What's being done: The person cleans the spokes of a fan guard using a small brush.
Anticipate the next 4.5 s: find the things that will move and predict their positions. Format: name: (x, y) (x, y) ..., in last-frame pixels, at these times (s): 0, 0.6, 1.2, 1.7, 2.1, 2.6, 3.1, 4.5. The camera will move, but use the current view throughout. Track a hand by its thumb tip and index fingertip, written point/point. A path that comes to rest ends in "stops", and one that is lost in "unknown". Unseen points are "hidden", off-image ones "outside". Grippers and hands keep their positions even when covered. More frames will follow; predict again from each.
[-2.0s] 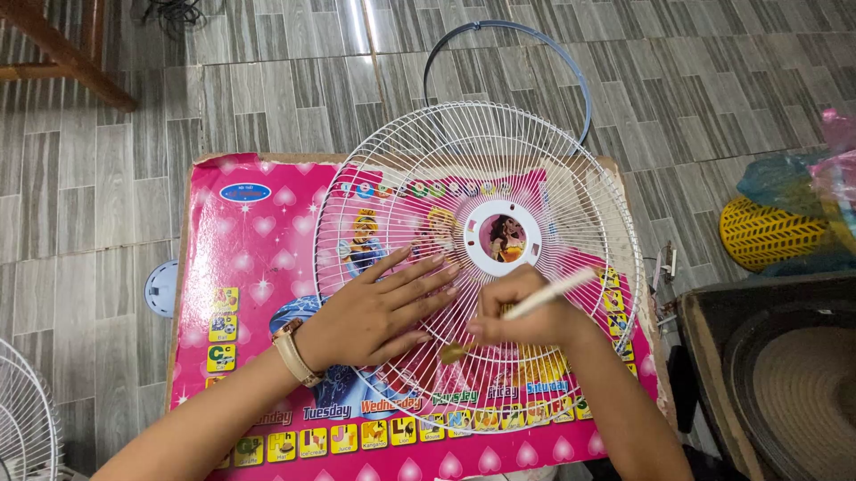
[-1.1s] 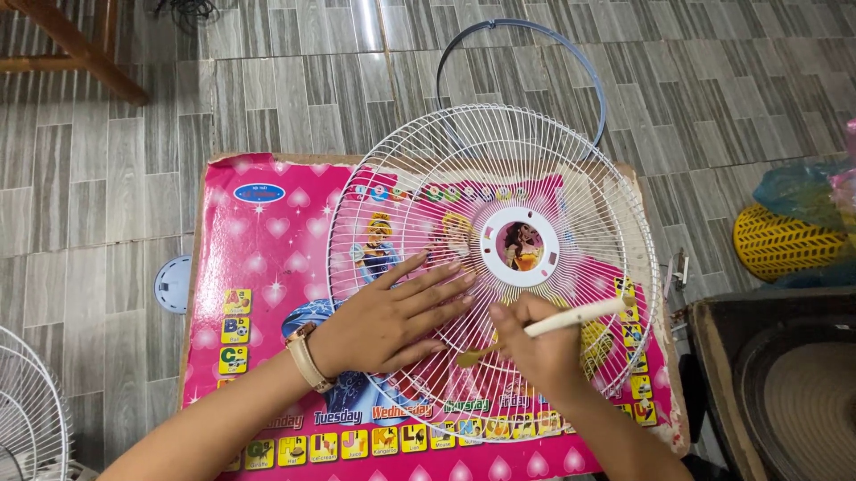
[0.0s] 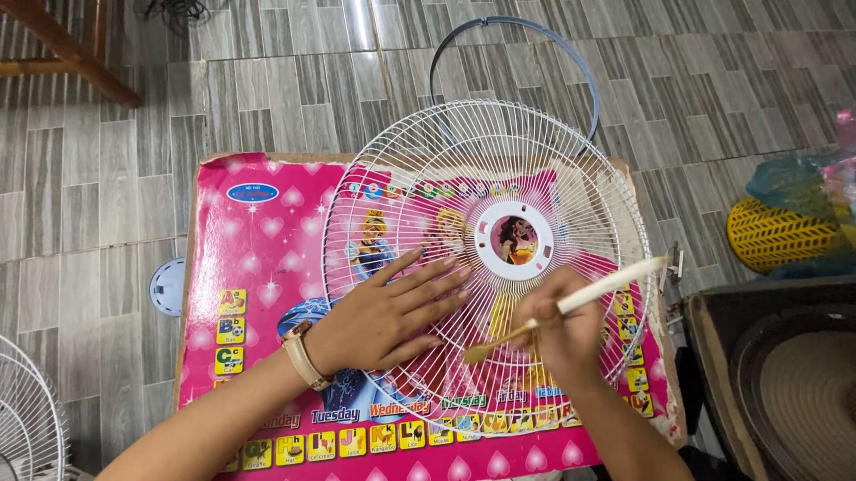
small white-handled brush: (564, 306) (513, 331) (510, 340) (530, 339) (518, 326) (534, 327) (512, 322) (512, 317)
left hand: (443, 343)/(467, 297) (441, 341)/(468, 296) (441, 340)/(467, 295) (444, 341)/(470, 295) (442, 341)/(469, 295) (441, 343)/(465, 299) (414, 391)/(424, 372) (422, 386)/(414, 379)
right hand: (540, 297)/(539, 299) (475, 332)/(495, 352) (471, 341)/(498, 362) (487, 341)/(525, 361) (480, 329)/(494, 348) (522, 312)/(503, 354) (459, 358)/(486, 348) (471, 338)/(477, 334)

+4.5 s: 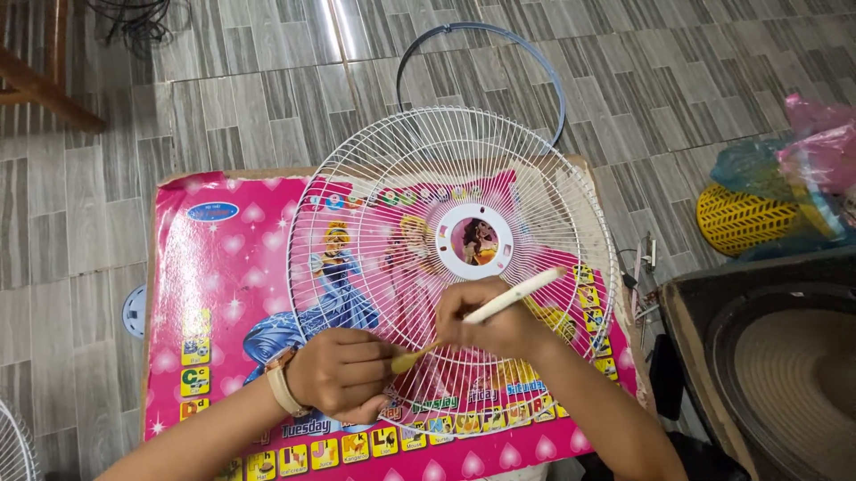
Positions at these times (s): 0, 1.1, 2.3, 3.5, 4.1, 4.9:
small white-handled brush: (479, 315) (498, 313) (500, 305) (509, 293) (514, 284) (523, 273)
right hand: (440, 339)/(446, 334) (449, 326)/(486, 339) (454, 314)/(479, 331) (468, 300)/(493, 320) (478, 282)/(493, 310) (490, 267)/(493, 292)

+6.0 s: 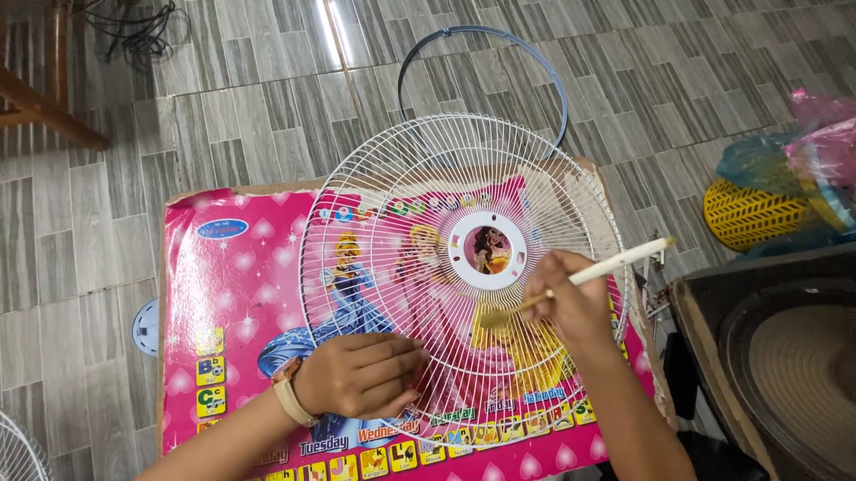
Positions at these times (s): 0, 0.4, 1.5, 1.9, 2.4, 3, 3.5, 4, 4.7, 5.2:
small white-handled brush: (578, 279) (568, 282) (488, 331) (480, 346) (476, 349) (485, 341) (490, 342) (490, 327) (499, 313) (515, 321)
left hand: (419, 385)/(413, 371) (413, 380)/(415, 367) (390, 350)/(384, 345) (388, 342)/(384, 338) (386, 343)/(385, 340) (386, 340)/(385, 338) (389, 340)/(384, 339) (390, 342)/(383, 341) stops
right hand: (546, 259)/(539, 281) (525, 265)/(529, 289) (446, 358)/(452, 353) (428, 362)/(454, 364) (425, 377)/(451, 378) (440, 361)/(465, 367) (442, 358)/(477, 361) (434, 332)/(467, 347) (447, 307)/(468, 328) (471, 351)/(505, 348)

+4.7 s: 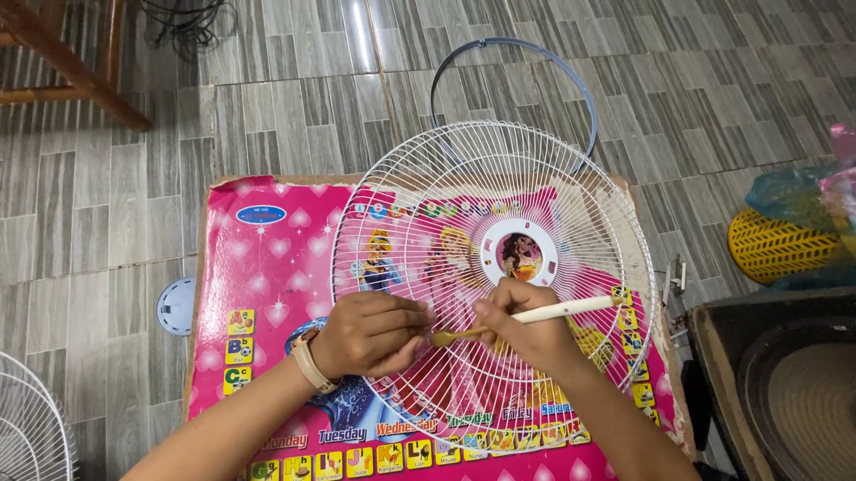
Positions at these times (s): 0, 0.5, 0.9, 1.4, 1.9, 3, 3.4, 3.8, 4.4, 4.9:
small white-handled brush: (528, 317) (543, 326) (538, 340) (538, 330) (572, 369) (538, 376) (539, 376) (538, 370) (542, 364) (536, 338)
left hand: (422, 336)/(413, 336) (423, 340)/(419, 338) (422, 338)/(420, 335) (421, 337)/(420, 334) (438, 402)/(440, 385) (445, 399)/(444, 384) (444, 394)/(448, 379) (441, 397)/(441, 384) (442, 399)/(434, 390) (442, 403)/(435, 390)
right hand: (476, 306)/(496, 329) (496, 352)/(531, 352) (474, 366)/(503, 364) (477, 356)/(485, 346) (503, 407)/(521, 387) (468, 394)/(501, 401) (479, 390)/(517, 398) (485, 390)/(520, 394) (487, 378)/(523, 389) (483, 375)/(512, 359)

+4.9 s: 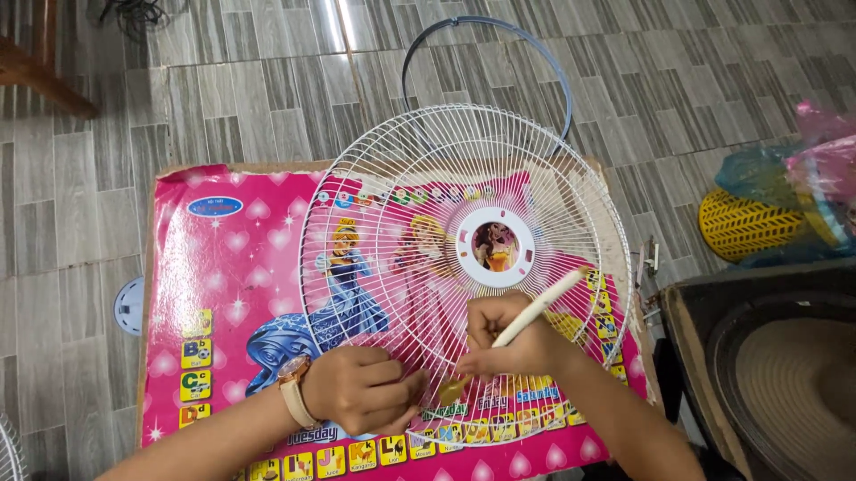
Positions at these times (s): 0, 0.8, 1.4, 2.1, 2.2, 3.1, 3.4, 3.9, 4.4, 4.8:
small white-handled brush: (514, 330) (522, 332) (528, 324) (546, 327) (543, 343) (534, 369) (529, 366) (533, 361) (538, 359) (526, 353)
left hand: (419, 401)/(412, 388) (418, 399)/(413, 387) (422, 394)/(422, 379) (430, 427)/(427, 409) (429, 437)/(432, 419) (427, 421)/(420, 411) (428, 421)/(425, 409) (428, 419)/(422, 411) (427, 420)/(419, 411) (422, 427)/(419, 413)
right hand: (461, 370)/(490, 352) (465, 351)/(506, 355) (467, 348)/(504, 347) (497, 371)/(526, 357) (515, 407)/(508, 389) (476, 397)/(522, 386) (473, 404)/(502, 393) (479, 389)/(519, 385) (486, 382)/(535, 372) (474, 380)/(517, 379)

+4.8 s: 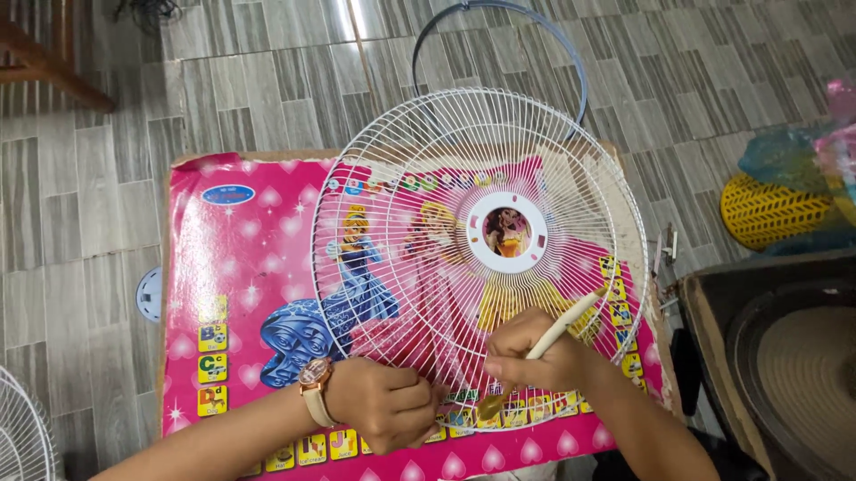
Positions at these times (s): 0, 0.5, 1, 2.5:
small white-handled brush: (542, 347) (535, 367) (510, 339) (507, 352)
left hand: (436, 419)/(433, 405) (426, 421)/(412, 408) (427, 411)/(418, 399) (424, 405)/(416, 396)
right hand: (489, 373)/(532, 373) (488, 410)/(534, 395) (457, 376)/(493, 367) (475, 395)/(497, 384)

